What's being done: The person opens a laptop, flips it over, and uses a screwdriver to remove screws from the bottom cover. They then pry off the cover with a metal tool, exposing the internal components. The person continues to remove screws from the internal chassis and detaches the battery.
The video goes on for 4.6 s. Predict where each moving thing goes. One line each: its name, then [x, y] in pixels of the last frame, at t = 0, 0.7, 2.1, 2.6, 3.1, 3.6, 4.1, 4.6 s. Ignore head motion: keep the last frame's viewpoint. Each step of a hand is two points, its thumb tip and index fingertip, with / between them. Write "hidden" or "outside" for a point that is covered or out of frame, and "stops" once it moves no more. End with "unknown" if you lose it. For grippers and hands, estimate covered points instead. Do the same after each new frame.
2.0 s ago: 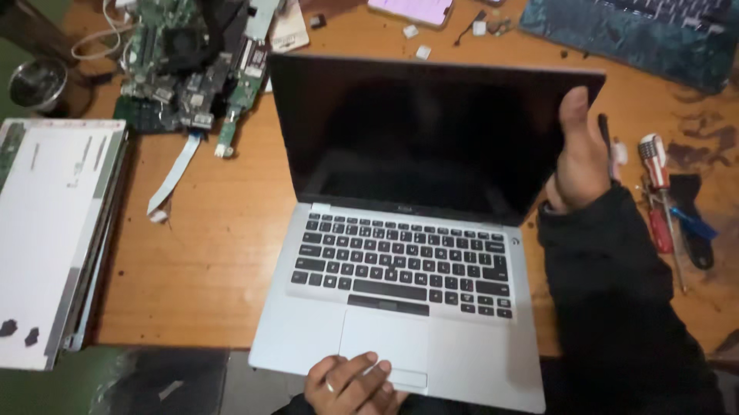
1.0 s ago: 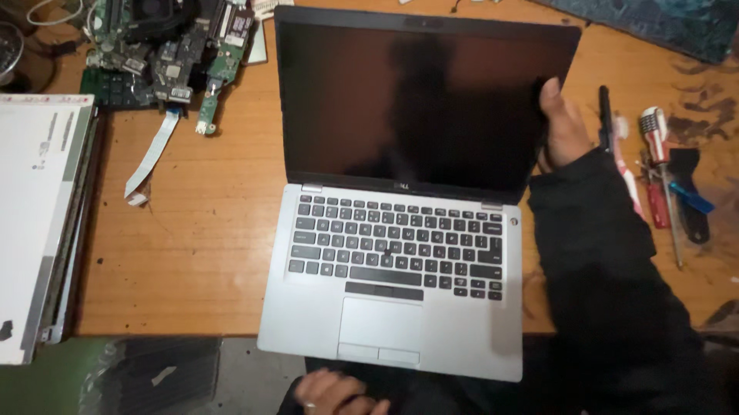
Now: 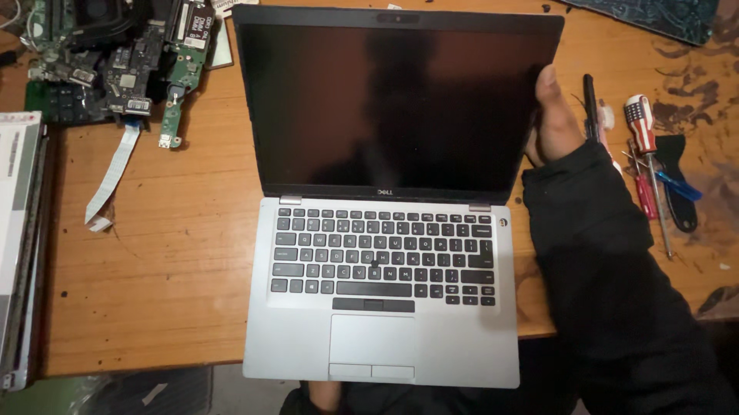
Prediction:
silver Dell laptop: [386, 205] [384, 204] [374, 211] [369, 233] [376, 273] [379, 280] [381, 273] [387, 122]
left hand: [341, 362]/[333, 350] [331, 365]/[328, 340] [338, 366]/[357, 320] [340, 360]/[366, 321] [348, 362]/[369, 324] [356, 363]/[358, 317] [347, 414]/[376, 351] [248, 99]/[203, 50]
right hand: [551, 68]/[507, 52] [550, 71]/[503, 53] [592, 94]/[542, 103] [569, 146]/[525, 141] [517, 302]/[525, 259] outside/[503, 311] [524, 292]/[513, 279] [573, 96]/[552, 101]

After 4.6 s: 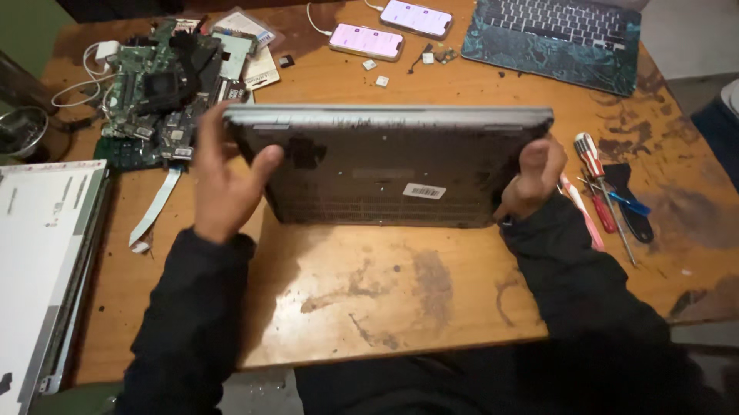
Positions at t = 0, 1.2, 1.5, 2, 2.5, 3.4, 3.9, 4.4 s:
silver Dell laptop: [385, 165] [374, 230] [375, 234] [375, 236] [376, 233] [372, 232] [377, 228] [377, 237]
stars-and-stripes handled screwdriver: [599, 179] [599, 179] [599, 179] [602, 179] [599, 170] [526, 91] [534, 87] [486, 71]
left hand: [271, 149]/[239, 113] [300, 189]/[268, 161] [299, 194]/[272, 175] [302, 194]/[273, 174] [300, 194]/[273, 174] [300, 181]/[279, 158] [467, 145]/[471, 138] [468, 150]/[466, 143]
right hand: [540, 140]/[526, 145] [450, 171]/[482, 178] [453, 173]/[480, 175] [605, 194]/[626, 204] [608, 196]/[614, 200] [494, 116]/[490, 121] [496, 116]/[490, 121] [473, 118]/[481, 105]

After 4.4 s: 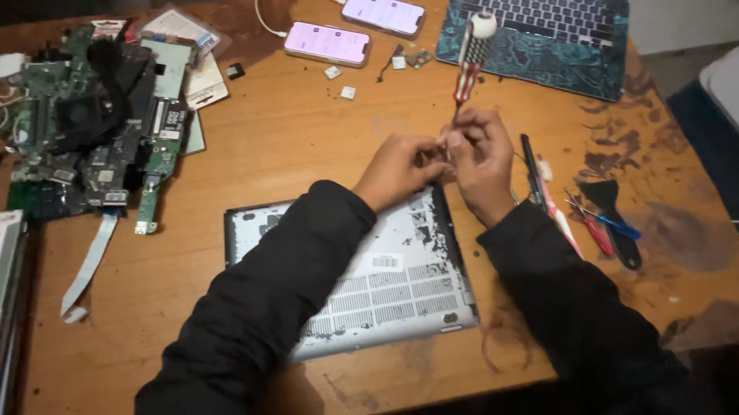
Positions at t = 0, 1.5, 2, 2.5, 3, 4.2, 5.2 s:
stars-and-stripes handled screwdriver: [463, 95] [475, 122] [480, 110] [491, 98] [485, 119] [501, 144] [502, 163]
left hand: [445, 167]/[442, 159] [448, 163]/[443, 146] [449, 162]/[446, 145] [452, 157]/[450, 141] [462, 196]/[462, 181] [461, 211]/[453, 200] [462, 215]/[458, 205]
right hand: [449, 136]/[457, 121] [455, 140]/[457, 129] [467, 142]/[471, 117] [464, 141]/[466, 114] [482, 155]/[468, 141] [488, 175]/[474, 168] [475, 198]/[478, 183]

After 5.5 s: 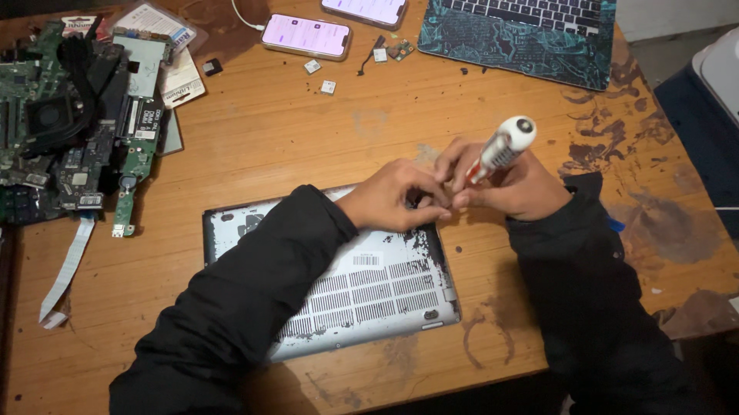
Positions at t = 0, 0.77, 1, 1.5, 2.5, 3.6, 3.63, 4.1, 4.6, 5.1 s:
silver Dell laptop: [329, 265] [329, 267] [330, 265] [329, 265] [339, 273] [344, 271] [344, 271] [341, 275] [338, 275] [335, 275]
stars-and-stripes handled screwdriver: [480, 169] [471, 167] [467, 162] [477, 170] [488, 171] [531, 311] [531, 314] [539, 323] [538, 319] [528, 311]
left hand: [444, 218]/[444, 207] [444, 216]/[435, 208] [441, 214]/[433, 207] [447, 219]/[437, 204] [457, 246]/[462, 235] [481, 344]/[480, 326] [480, 343]/[480, 326] [480, 344]/[481, 327] [476, 342]/[484, 331] [471, 337]/[472, 323]
right hand: [456, 198]/[456, 185] [457, 199]/[451, 188] [461, 189]/[451, 174] [456, 203]/[453, 186] [480, 202]/[472, 192] [508, 316]/[510, 309] [507, 316]/[509, 311] [501, 326]/[515, 312] [510, 326]/[518, 317] [506, 326]/[511, 306]

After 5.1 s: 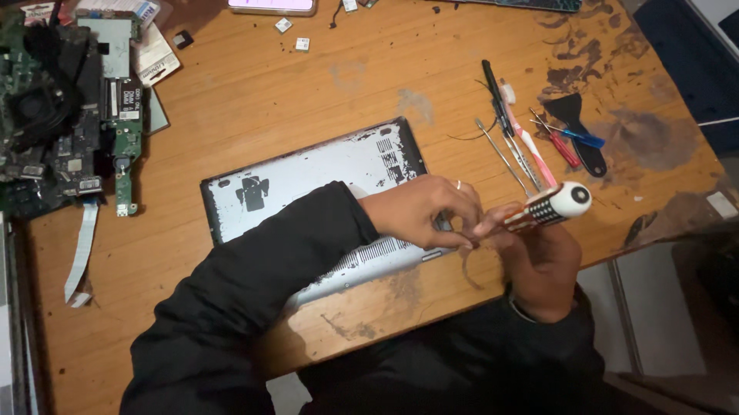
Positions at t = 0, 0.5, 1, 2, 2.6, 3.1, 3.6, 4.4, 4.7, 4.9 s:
silver Dell laptop: [329, 210] [331, 213] [329, 218] [305, 227] [306, 225] [305, 229] stops
stars-and-stripes handled screwdriver: [517, 219] [524, 222] [512, 206] [352, 259] [352, 264] [351, 284] [334, 285] [345, 278] [345, 297] [344, 289]
left hand: [465, 251]/[465, 239] [467, 252]/[462, 236] [441, 245]/[447, 231] [332, 298]/[334, 284] [330, 294]/[334, 284] [333, 305]/[335, 290] [328, 303]/[333, 289] [332, 302]/[333, 291] stops
right hand: [497, 236]/[500, 216] [490, 245]/[502, 225] [482, 226]/[480, 195] [342, 278]/[330, 262] [349, 281]/[322, 259] [331, 299]/[328, 285] [331, 301]/[318, 282] [335, 293]/[326, 272] [333, 305]/[327, 296] [339, 297]/[330, 291]

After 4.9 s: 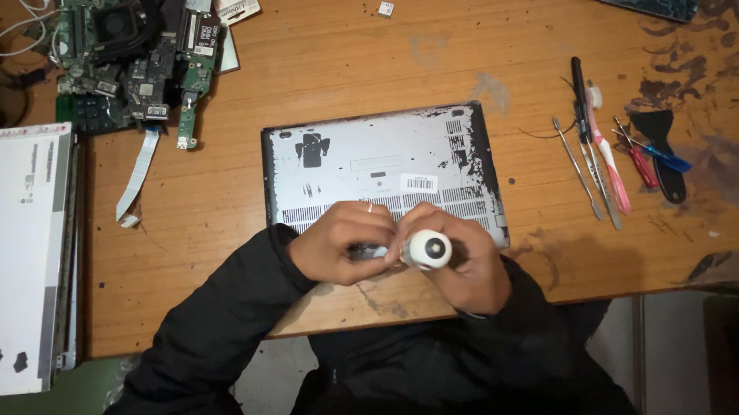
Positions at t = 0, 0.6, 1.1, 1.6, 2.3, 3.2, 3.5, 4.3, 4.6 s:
silver Dell laptop: [380, 188] [381, 183] [377, 180] [376, 182] [374, 179] [374, 181] [371, 179] [357, 185] [357, 185]
stars-and-stripes handled screwdriver: [416, 250] [385, 100] [389, 113] [382, 111] [389, 104] [382, 103] [370, 88] [180, 224] [180, 230]
left hand: [395, 267]/[395, 252] [376, 158]/[386, 146] [376, 165]/[387, 147] [380, 167]/[378, 151] [377, 164]/[375, 147] [384, 166]/[373, 140] [358, 172]/[352, 158] [245, 269]/[247, 264] [242, 269]/[243, 262]
right hand: [408, 257]/[402, 249] [383, 122]/[371, 116] [388, 132]/[374, 127] [379, 142]/[374, 117] [387, 135]/[377, 119] [381, 146]/[374, 125] [364, 133]/[352, 122] [208, 248]/[205, 239] [208, 249]/[204, 242]

